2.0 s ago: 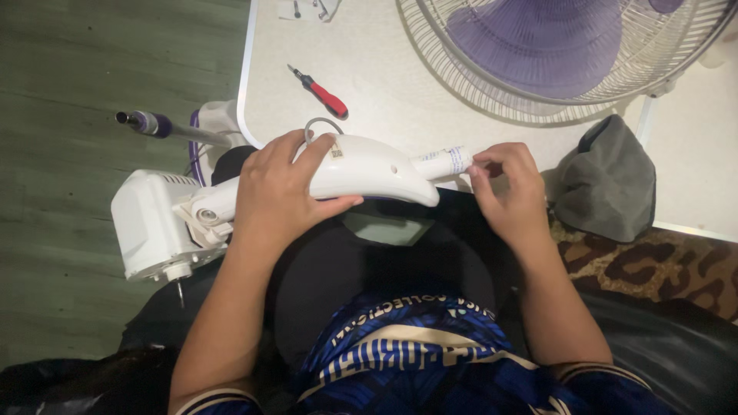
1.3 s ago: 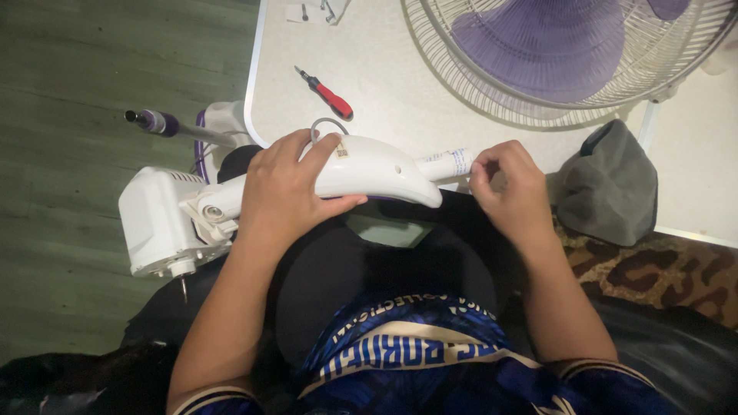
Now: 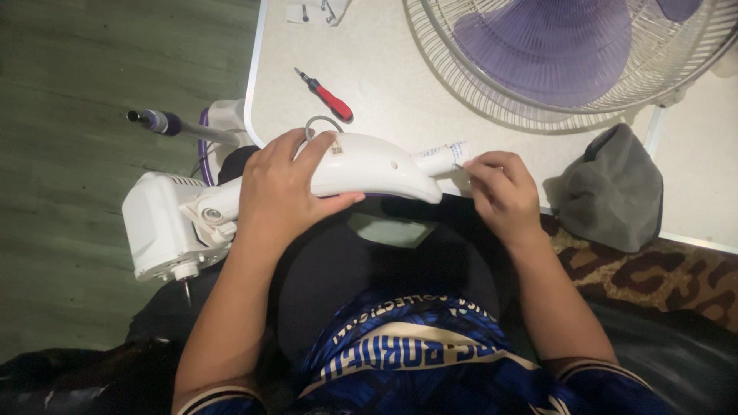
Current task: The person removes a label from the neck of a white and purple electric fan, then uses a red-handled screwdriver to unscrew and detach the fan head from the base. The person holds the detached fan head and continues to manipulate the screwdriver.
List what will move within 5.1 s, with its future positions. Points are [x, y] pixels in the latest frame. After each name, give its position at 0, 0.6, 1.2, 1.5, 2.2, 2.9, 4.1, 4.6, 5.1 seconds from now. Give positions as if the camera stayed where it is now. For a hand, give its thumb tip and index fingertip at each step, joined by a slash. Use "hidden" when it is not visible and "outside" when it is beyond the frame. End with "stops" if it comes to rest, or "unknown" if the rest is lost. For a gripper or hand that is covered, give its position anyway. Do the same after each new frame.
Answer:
white and purple fan head with neck: [325, 173] [326, 171] [327, 163] [324, 159] [316, 160] [304, 189] [309, 206] stops
white label strip with blue print: [459, 156] [460, 165] [456, 163] [454, 160] [454, 160] [445, 182] [452, 173] stops
left hand: [358, 197]/[328, 135] [358, 196]/[330, 133] [356, 189]/[330, 129] [354, 182]/[331, 126] [341, 186]/[321, 128] [330, 216]/[305, 156] [341, 237]/[312, 173] stops
right hand: [472, 173]/[470, 166] [480, 192]/[470, 182] [474, 194]/[467, 182] [470, 196]/[464, 184] [469, 180]/[478, 173] [458, 185]/[456, 177] [471, 148]/[464, 136] [475, 144]/[471, 131] [474, 133]/[469, 126]

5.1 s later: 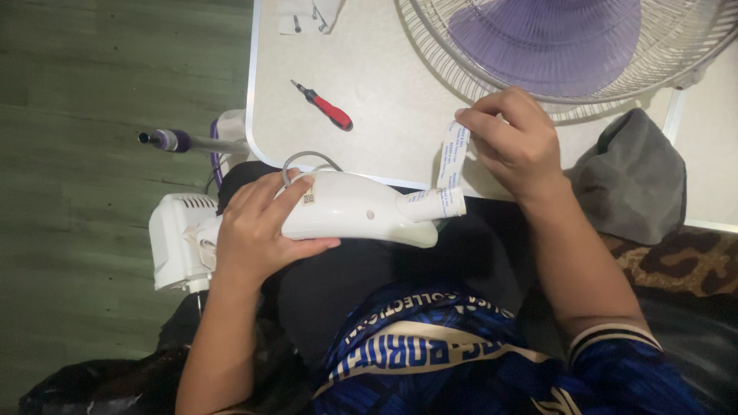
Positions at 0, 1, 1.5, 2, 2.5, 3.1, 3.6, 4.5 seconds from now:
white and purple fan head with neck: [307, 211] [311, 218] [309, 221] [317, 224] [314, 231] [306, 233] stops
white label strip with blue print: [452, 160] [454, 180] [491, 185] [474, 223] [460, 259] [440, 264] [420, 265] [426, 272]
left hand: [339, 240]/[305, 177] [342, 246]/[312, 188] [341, 248]/[311, 188] [350, 249]/[320, 195] [349, 260]/[313, 212] [343, 261]/[305, 213] [340, 259]/[300, 213] [340, 258]/[296, 212]
right hand: [471, 119]/[463, 114] [466, 156]/[453, 138] [510, 186]/[492, 159] [516, 255]/[517, 253] [481, 326]/[479, 317] [445, 342]/[445, 327] [413, 346]/[415, 328] [417, 349]/[422, 339]

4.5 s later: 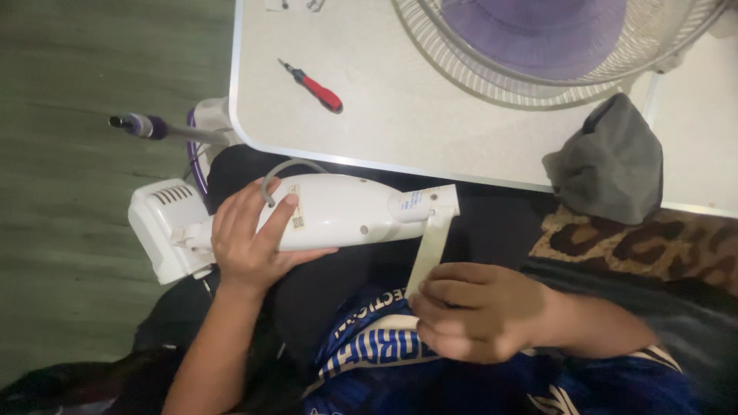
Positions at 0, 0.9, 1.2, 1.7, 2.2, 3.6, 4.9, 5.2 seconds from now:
white and purple fan head with neck: [297, 216] [293, 215] [293, 214] [291, 211] [279, 186] [270, 162] [268, 173] [267, 173]
white label strip with blue print: [429, 254] [425, 258] [423, 262] [423, 270] [436, 244] [444, 115] [422, 117] [437, 137]
left hand: [337, 246]/[291, 197] [332, 243]/[288, 189] [333, 244]/[290, 190] [329, 238]/[287, 185] [316, 212]/[281, 153] [270, 153]/[268, 129] [274, 160]/[273, 134] [273, 158]/[271, 134]
right hand: [422, 332]/[428, 321] [412, 337]/[420, 325] [411, 343]/[417, 330] [415, 362]/[413, 351] [436, 345]/[427, 327] [455, 144]/[459, 108] [412, 136]/[398, 86] [431, 149]/[447, 47]

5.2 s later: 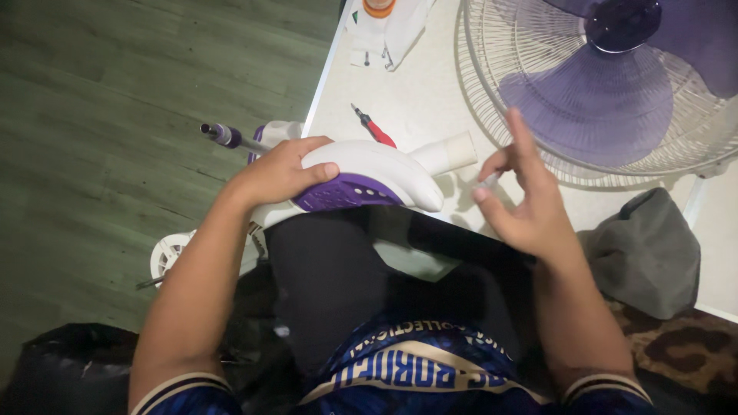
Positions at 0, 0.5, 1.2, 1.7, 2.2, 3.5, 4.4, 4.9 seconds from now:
white label strip with blue print: [489, 182] [507, 195] [517, 218] [505, 205] [437, 117] [471, 195] [542, 191] [506, 186]
right hand: [481, 191]/[515, 110] [516, 203]/[522, 168] [522, 239]/[512, 231] [507, 239]/[503, 229] [459, 179]/[448, 127] [502, 229]/[492, 199] [499, 237]/[497, 204] [498, 225]/[490, 221]

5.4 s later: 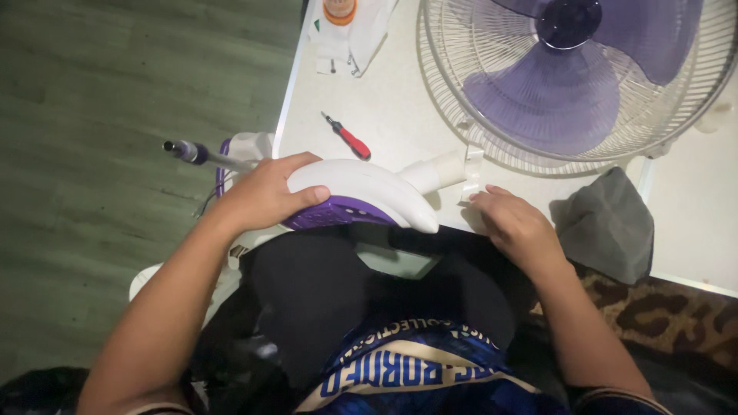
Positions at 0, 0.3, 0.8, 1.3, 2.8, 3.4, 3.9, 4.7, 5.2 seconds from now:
white and purple fan head with neck: [323, 198] [340, 207] [348, 212] [358, 228] [364, 250] [361, 259] [363, 264] [348, 275] [342, 269]
white label strip with blue print: [473, 175] [481, 169] [494, 172] [497, 182] [482, 172] [479, 178] [484, 179] [479, 175] [479, 175]
left hand: [331, 192]/[328, 167] [355, 198]/[345, 180] [364, 204]/[351, 182] [366, 221]/[346, 202] [390, 269]/[359, 221] [383, 288]/[354, 236] [380, 284]/[387, 227] [423, 280]/[402, 247] [423, 267]/[397, 243]
right hand: [483, 214]/[475, 198] [482, 214]/[488, 202] [497, 192]/[509, 173] [506, 196]/[514, 181] [502, 212]/[503, 205] [505, 217]/[505, 209] [531, 212]/[527, 198] [420, 273]/[441, 248] [424, 276]/[429, 240]

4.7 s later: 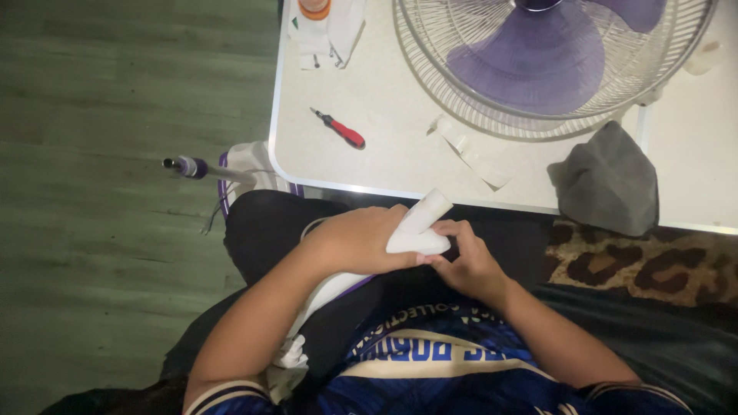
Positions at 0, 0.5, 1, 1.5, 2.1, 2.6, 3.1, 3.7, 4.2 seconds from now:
white and purple fan head with neck: [352, 270] [345, 265] [321, 262] [324, 272] [323, 277] [318, 276] [312, 278] [316, 292] [313, 287]
white label strip with blue print: [468, 153] [468, 153] [452, 139] [418, 170] [414, 187] [405, 199] [396, 216] [354, 231] [412, 201]
left hand: [424, 264]/[401, 234] [421, 251]/[395, 231] [372, 258]/[393, 230] [363, 272]/[403, 254] [365, 276]/[402, 258] [343, 265]/[395, 258] [324, 259]/[384, 262] [295, 251]/[368, 272] [291, 240]/[360, 268]
right hand: [424, 258]/[441, 230] [427, 260]/[428, 224] [450, 154]/[468, 138] [432, 177]/[434, 163] [410, 192]/[412, 175] [407, 185]/[400, 179] [406, 201]/[393, 203] [366, 207]/[337, 216] [418, 189]/[407, 176]

